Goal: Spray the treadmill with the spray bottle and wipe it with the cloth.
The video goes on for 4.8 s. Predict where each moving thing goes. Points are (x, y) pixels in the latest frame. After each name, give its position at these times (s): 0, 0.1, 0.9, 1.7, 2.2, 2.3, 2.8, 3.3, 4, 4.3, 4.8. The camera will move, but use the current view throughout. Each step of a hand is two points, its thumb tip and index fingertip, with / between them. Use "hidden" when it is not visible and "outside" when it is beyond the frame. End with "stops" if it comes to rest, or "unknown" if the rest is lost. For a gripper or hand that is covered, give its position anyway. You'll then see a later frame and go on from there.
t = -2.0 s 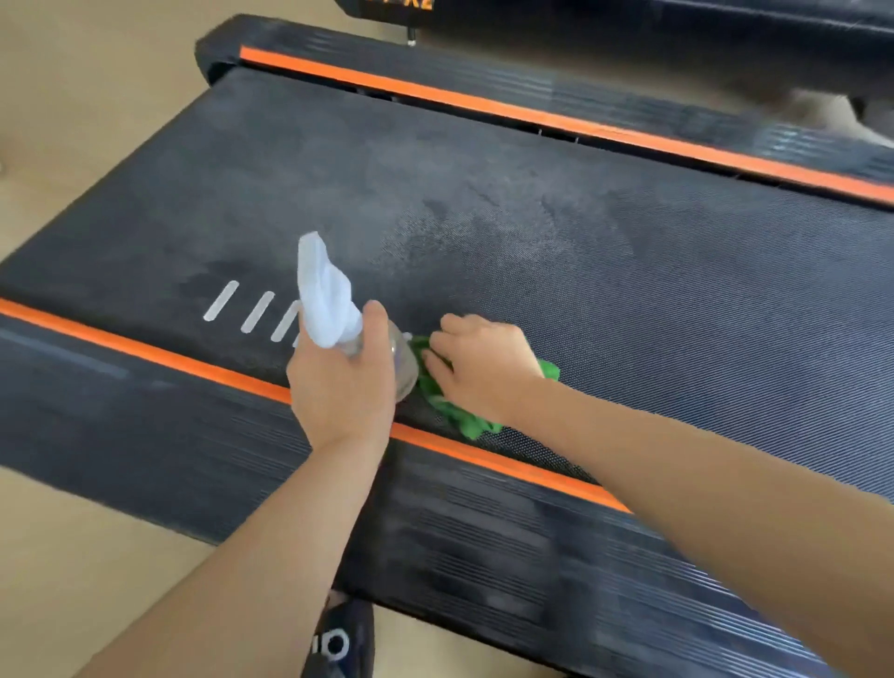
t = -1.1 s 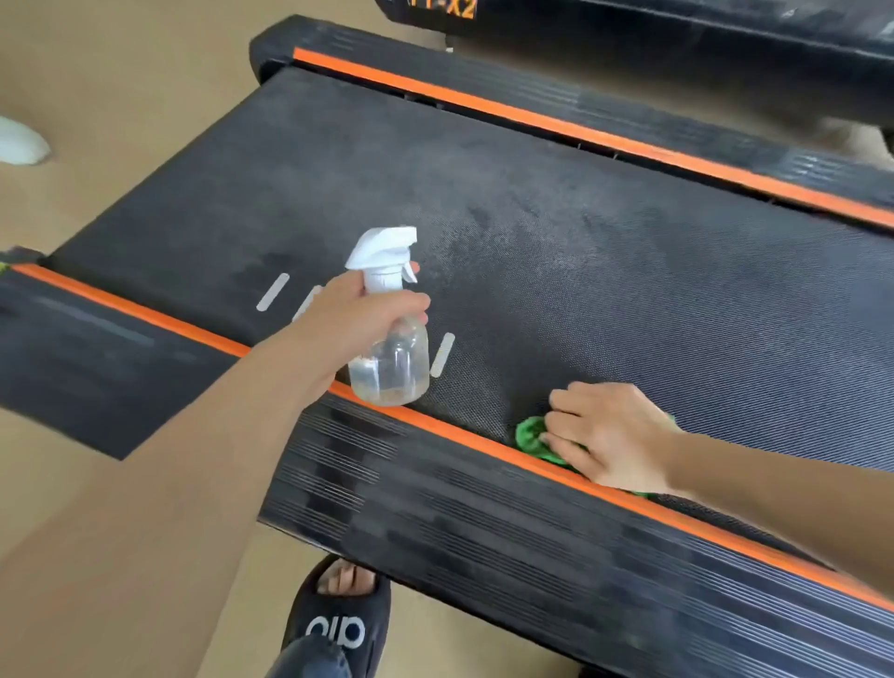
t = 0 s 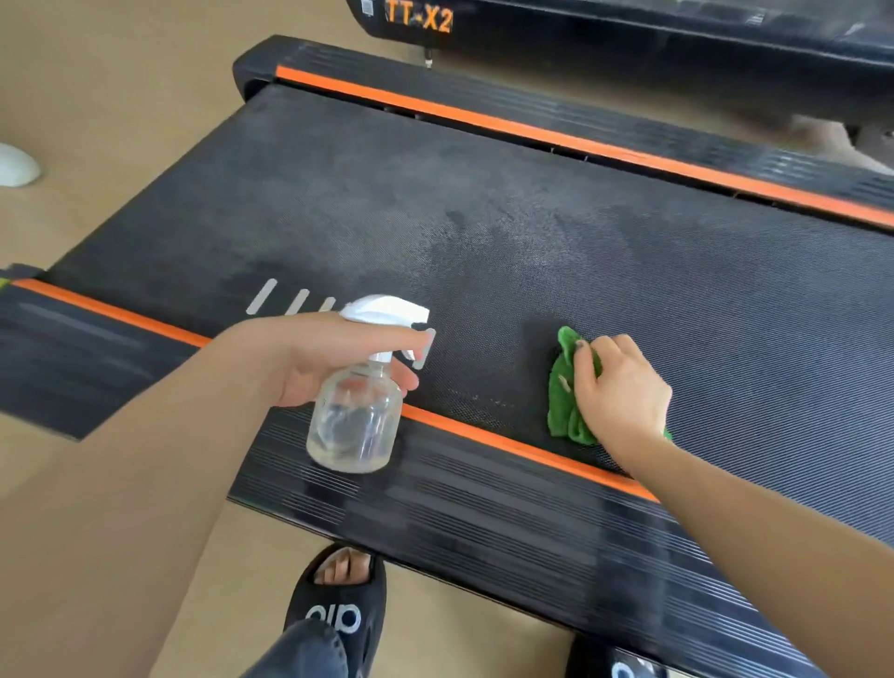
clear spray bottle with white nozzle: (363, 389) (369, 385) (367, 433) (322, 333) (315, 338) (307, 335) (267, 314) stops
green cloth: (581, 391) (584, 375) (585, 370) (532, 413) (410, 378) (454, 394) (397, 372) (400, 374) (354, 357) (458, 398) (397, 374)
left hand: (441, 350)/(421, 369) (445, 345)/(424, 366) (451, 402)/(423, 425) (335, 296)/(336, 322) (320, 316)/(310, 330) (309, 309)/(302, 316) (274, 296)/(263, 299) (276, 294)/(262, 292) (269, 291)/(259, 298) (269, 294)/(259, 296) (269, 289)/(260, 287)
right hand: (586, 344)/(591, 368) (602, 329)/(603, 356) (610, 322)/(609, 349) (515, 410)/(519, 403) (399, 375)/(406, 364) (450, 396)/(455, 388) (374, 351)/(390, 346) (383, 351)/(402, 350) (332, 328)/(353, 331) (447, 384)/(469, 387) (384, 363)/(406, 364)

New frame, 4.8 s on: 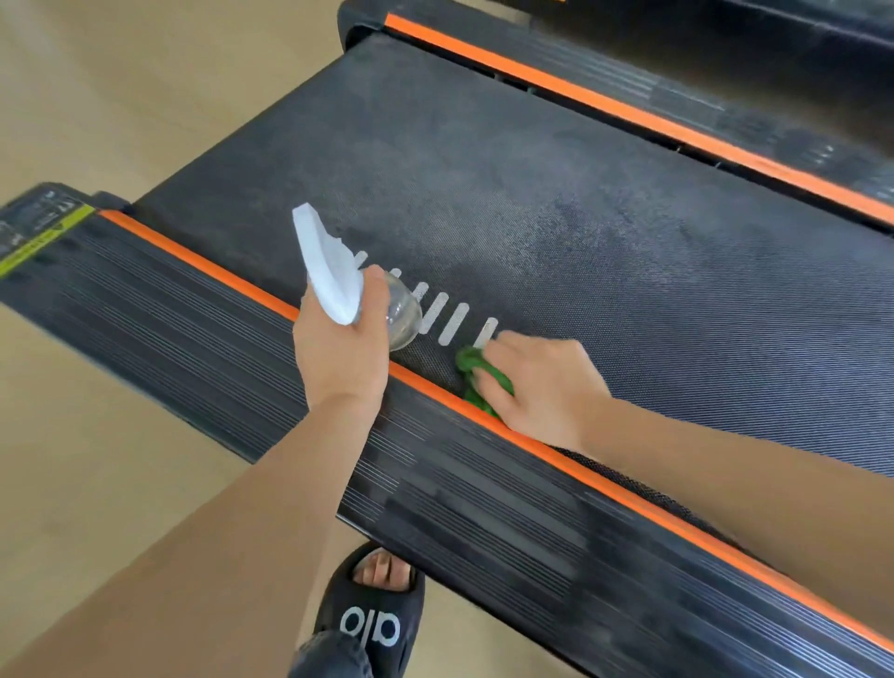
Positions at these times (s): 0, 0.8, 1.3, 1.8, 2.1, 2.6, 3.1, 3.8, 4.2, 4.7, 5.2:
clear spray bottle with white nozzle: (363, 291) (338, 275) (341, 273) (346, 273) (346, 272) (349, 275) (350, 274) (361, 276) (396, 281) (467, 334) (455, 323)
green cloth: (492, 383) (496, 404) (430, 354) (475, 345) (462, 303) (457, 356) (439, 346) (573, 415) (520, 388) (599, 419) (583, 401)
left hand: (375, 266)/(365, 262) (344, 239)/(339, 255) (342, 244)/(334, 254) (349, 246)/(341, 263) (350, 247)/(341, 266) (353, 245)/(341, 260) (354, 245)/(341, 261) (375, 247)/(359, 256) (423, 256)/(413, 257) (510, 276)/(502, 290) (477, 260)/(473, 279)
right hand: (481, 369)/(501, 373) (468, 377)/(492, 392) (411, 338)/(431, 349) (474, 288)/(479, 306) (491, 230)/(498, 233) (427, 346)/(432, 327) (442, 364)/(431, 342) (557, 386)/(582, 406) (511, 378)/(532, 390) (589, 397)/(602, 412) (584, 376)/(597, 394)

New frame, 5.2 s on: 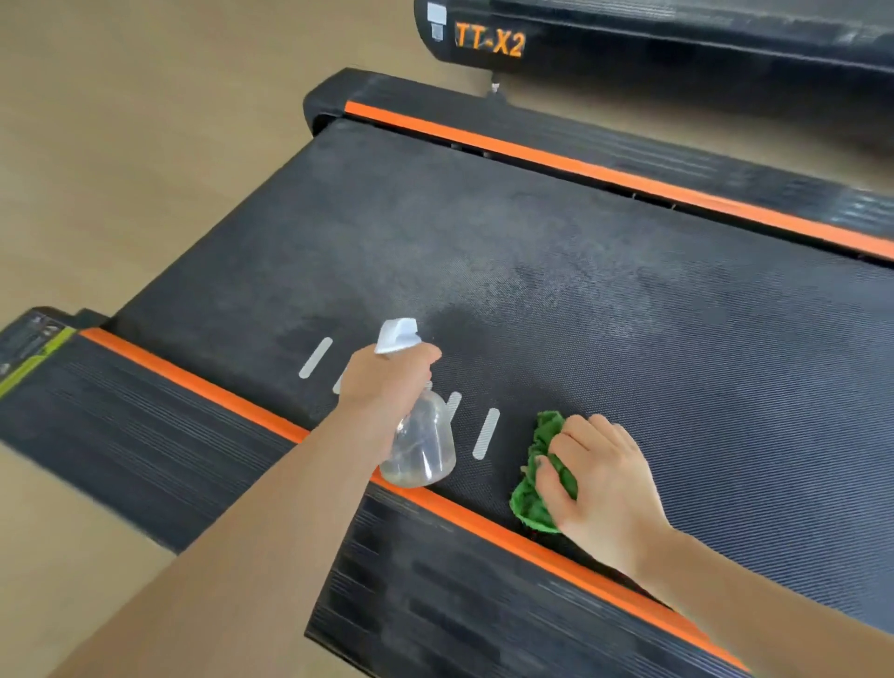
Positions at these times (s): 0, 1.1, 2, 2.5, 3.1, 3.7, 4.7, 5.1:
clear spray bottle with white nozzle: (412, 410) (289, 350) (298, 347) (339, 350) (331, 354) (263, 356) (253, 372) (295, 374)
green cloth: (548, 475) (420, 398) (456, 316) (508, 292) (485, 301) (398, 314) (420, 421) (418, 422)
left hand: (428, 346)/(426, 364) (291, 292)/(278, 290) (305, 289)/(302, 300) (345, 293)/(345, 301) (333, 295)/(335, 302) (251, 286)/(248, 302) (258, 295)/(269, 327) (300, 307)/(303, 338)
right hand: (546, 450)/(562, 467) (398, 377)/(421, 379) (434, 290)/(451, 305) (492, 255)/(508, 271) (466, 267)/(483, 283) (371, 287)/(390, 299) (405, 396)/(426, 406) (403, 395)/(427, 408)

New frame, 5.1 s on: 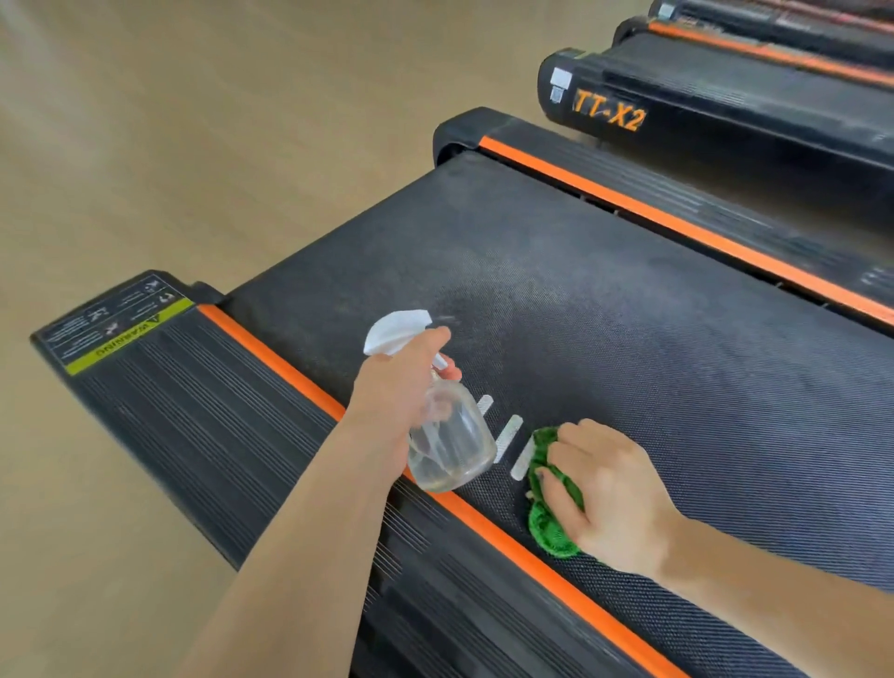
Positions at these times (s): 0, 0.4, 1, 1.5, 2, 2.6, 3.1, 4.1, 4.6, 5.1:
clear spray bottle with white nozzle: (436, 407) (430, 410) (357, 363) (350, 375) (349, 392) (347, 403) (332, 443) (294, 310) (308, 313) (246, 270)
green cloth: (557, 495) (558, 494) (448, 316) (446, 319) (485, 458) (448, 353) (562, 442) (403, 385) (488, 458) (453, 437)
left hand: (459, 331)/(456, 368) (434, 333)/(432, 366) (344, 286)/(351, 304) (341, 299)/(353, 325) (372, 314)/(374, 345) (392, 332)/(387, 372) (442, 433)/(387, 456) (316, 266)/(310, 254) (308, 265)/(304, 262) (252, 228)/(236, 226)
right hand: (544, 458)/(568, 479) (542, 458)/(565, 480) (428, 286)/(445, 301) (430, 278)/(448, 294) (468, 432)/(490, 444) (440, 317)/(458, 336) (550, 399)/(566, 423) (374, 359)/(395, 372) (458, 455)/(490, 467) (422, 440)/(451, 454)

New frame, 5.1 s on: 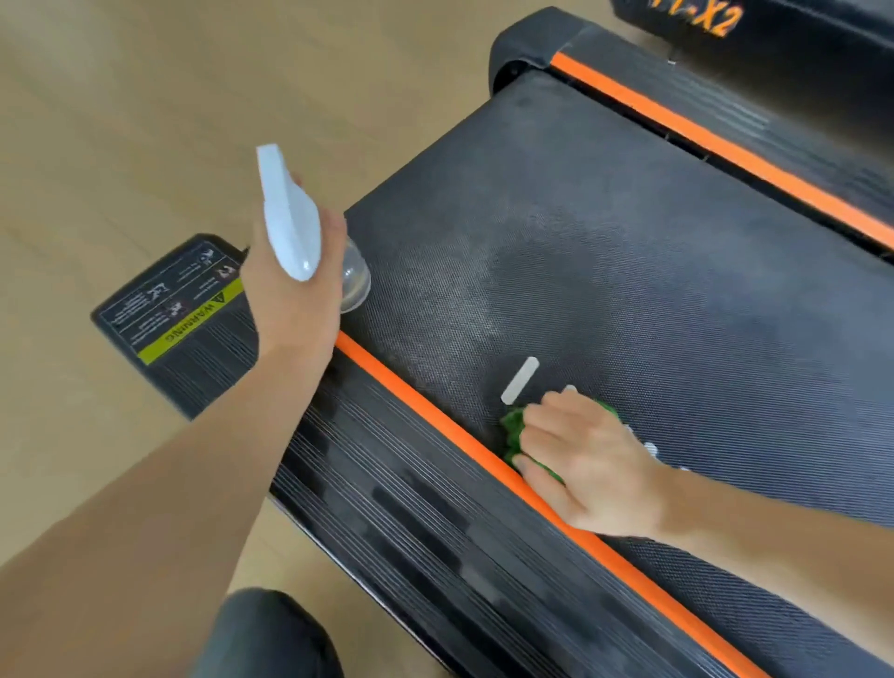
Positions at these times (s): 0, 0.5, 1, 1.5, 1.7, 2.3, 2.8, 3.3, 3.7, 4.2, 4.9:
clear spray bottle with white nozzle: (319, 252) (314, 245) (308, 248) (311, 245) (312, 247) (308, 291) (337, 349) (387, 311) (404, 306) (293, 241) (323, 257)
green cloth: (542, 439) (450, 360) (428, 341) (417, 340) (448, 355) (472, 389) (510, 347) (516, 392) (518, 389) (474, 209) (474, 228)
left hand: (328, 206)/(301, 195) (321, 208)/(307, 217) (317, 210)/(294, 202) (316, 209)/(298, 199) (317, 212)/(301, 201) (338, 231)/(336, 256) (380, 267)/(378, 307) (409, 237)/(409, 269) (424, 235)/(427, 264) (284, 164)/(291, 180) (329, 187)/(325, 197)
right hand: (510, 442)/(538, 454) (422, 338)/(445, 354) (393, 302)/(417, 321) (380, 307)/(404, 321) (406, 353)/(431, 369) (446, 376)/(474, 392) (506, 305)/(515, 330) (517, 352)/(531, 378) (513, 351)/(527, 377) (461, 161)/(473, 187) (459, 178)/(471, 203)

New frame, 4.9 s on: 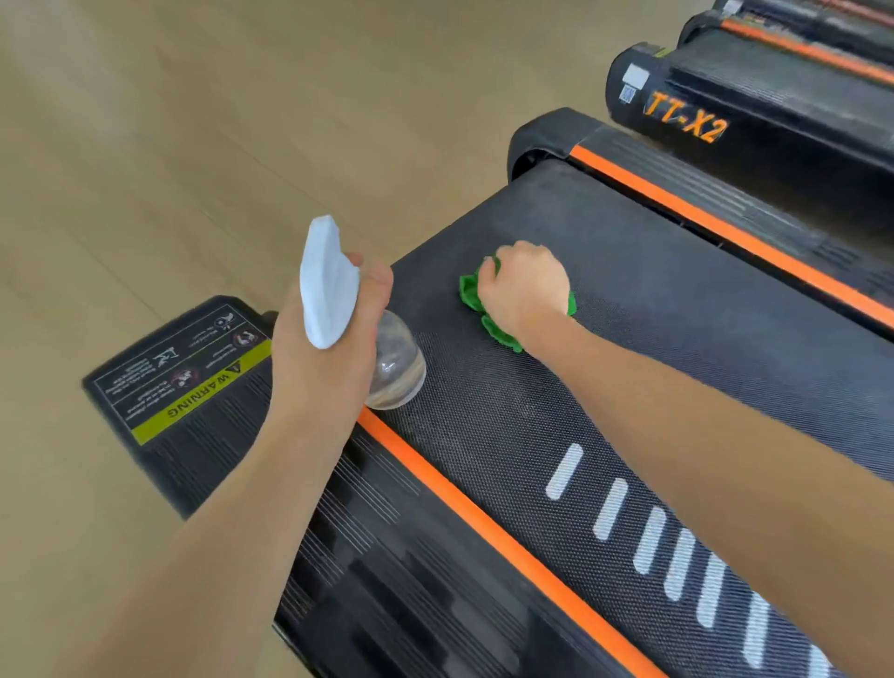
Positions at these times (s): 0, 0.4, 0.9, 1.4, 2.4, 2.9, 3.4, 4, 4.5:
clear spray bottle with white nozzle: (363, 330) (361, 330) (361, 326) (360, 326) (259, 276) (266, 358) (270, 463) (247, 474) (261, 398)
green cloth: (504, 302) (507, 412) (517, 468) (502, 406) (422, 419) (497, 479) (531, 477) stops
left hand: (381, 258)/(369, 266) (369, 261)/(360, 264) (368, 255)/(363, 256) (368, 256)/(363, 259) (243, 210)/(229, 210) (328, 282)/(322, 310) (379, 399)/(362, 420) (340, 401)/(316, 432) (308, 310)/(289, 347)
right hand: (492, 252)/(503, 277) (488, 361)/(509, 382) (499, 435)/(523, 458) (489, 362)/(507, 386) (389, 367)/(416, 387) (472, 433)/(500, 457) (518, 423)/(541, 451) stops

